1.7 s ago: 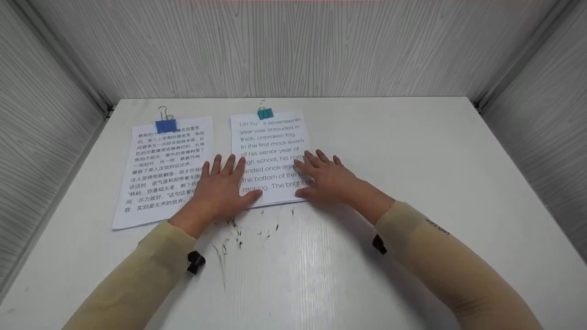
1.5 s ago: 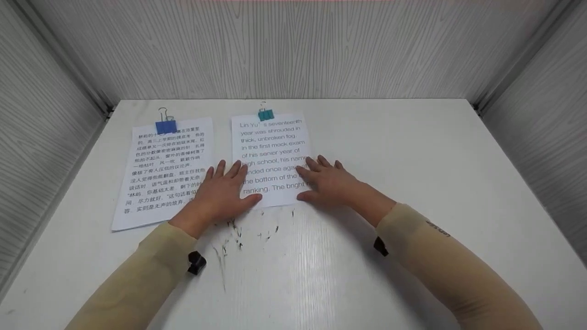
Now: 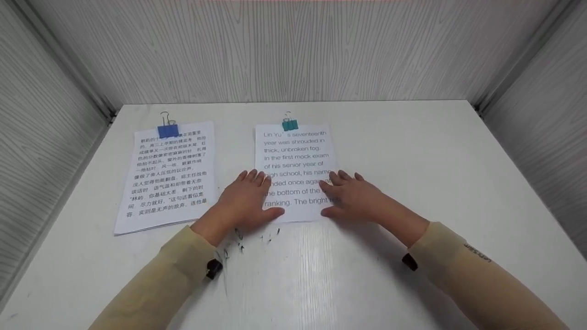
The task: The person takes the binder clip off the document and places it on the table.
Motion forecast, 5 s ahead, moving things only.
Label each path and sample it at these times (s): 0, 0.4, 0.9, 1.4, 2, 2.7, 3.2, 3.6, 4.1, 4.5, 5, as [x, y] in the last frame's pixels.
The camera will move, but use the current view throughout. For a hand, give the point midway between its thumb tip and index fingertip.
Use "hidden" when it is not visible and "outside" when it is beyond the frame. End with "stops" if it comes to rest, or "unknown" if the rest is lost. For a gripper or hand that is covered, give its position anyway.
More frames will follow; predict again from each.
English text document: [295, 171] [306, 180] [315, 189] [317, 198] [321, 210] stops
teal binder clip: [290, 125] [300, 131] [308, 139] [310, 146] [313, 155] [312, 154] [312, 154] [312, 154] [313, 154] [313, 153] [315, 149]
left hand: [272, 188] [282, 198] [289, 209] [293, 221] [294, 233] [285, 157] [280, 149] [281, 153] [288, 157] stops
right hand: [317, 193] [329, 203] [339, 216] [343, 227] [346, 241] [346, 241] [346, 241] [345, 241] [345, 241] [346, 240] [355, 214]

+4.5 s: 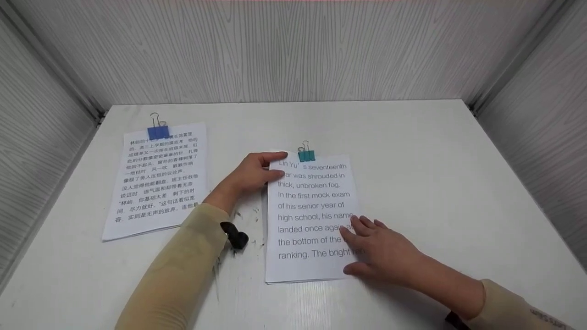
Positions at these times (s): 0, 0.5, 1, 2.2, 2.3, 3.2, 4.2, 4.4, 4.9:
English text document: [315, 214] [317, 213] [320, 215] [325, 218] stops
teal binder clip: [306, 155] [309, 151] [315, 149] [324, 150] [324, 150] [360, 132] [434, 152] [441, 157] [443, 165]
left hand: [283, 158] [284, 157] [288, 156] [294, 158] [295, 158] [293, 160] stops
right hand: [340, 243] [349, 217] [344, 135] [314, 131] [315, 131] [353, 114] [430, 134] [438, 139] [439, 147]

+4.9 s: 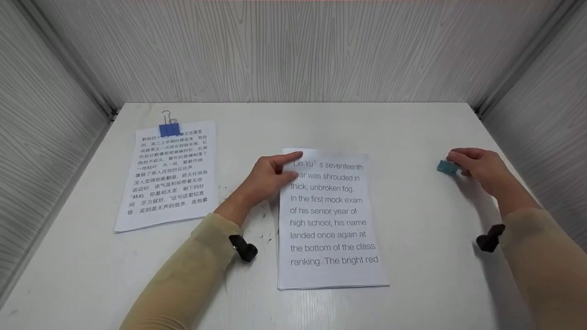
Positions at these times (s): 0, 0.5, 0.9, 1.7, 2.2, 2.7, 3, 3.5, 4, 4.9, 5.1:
English text document: [330, 216] [329, 216] [328, 215] [327, 217] [327, 217] [328, 216] [335, 210] [362, 197] [380, 191] [391, 185] [391, 185]
left hand: [297, 159] [296, 160] [295, 160] [296, 168] [302, 207] [297, 228] [305, 221] [334, 207] [352, 200] [362, 195] unknown
right hand: [444, 148] [446, 149] [452, 139] [374, 176] [356, 212] [358, 230] [362, 224] [387, 213] [402, 207] [412, 201] unknown

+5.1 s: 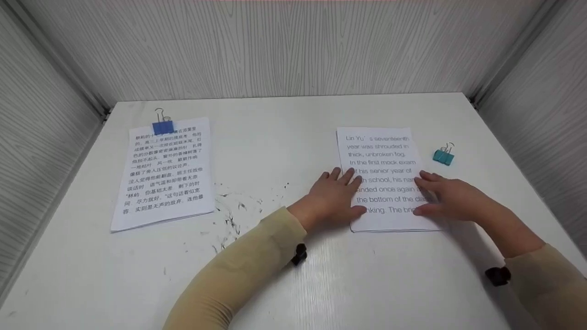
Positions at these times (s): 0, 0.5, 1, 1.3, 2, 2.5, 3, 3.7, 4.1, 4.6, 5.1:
Chinese text document: [166, 172] [166, 172] [166, 172] [166, 172] [166, 172] [163, 171] [170, 170] [207, 170] [227, 173] [251, 180] [268, 188]
blue binder clip: [162, 127] [162, 127] [162, 127] [162, 127] [162, 127] [161, 127] [167, 127] [202, 126] [221, 129] [245, 134] [261, 139]

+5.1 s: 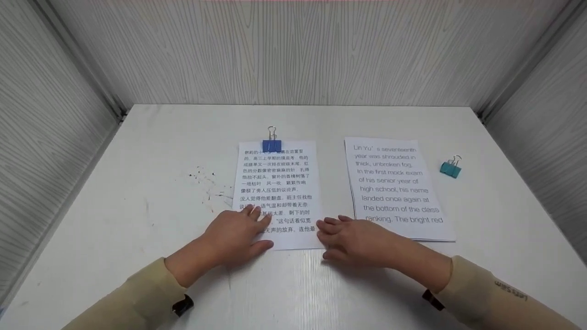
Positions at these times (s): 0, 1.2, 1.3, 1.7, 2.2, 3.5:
Chinese text document: [277, 192] [293, 207] stops
blue binder clip: [271, 145] [286, 156] stops
left hand: [268, 225] [276, 199] [269, 179] [263, 151] stops
right hand: [316, 241] [335, 258] [335, 258] [337, 258] [336, 258] [337, 253]

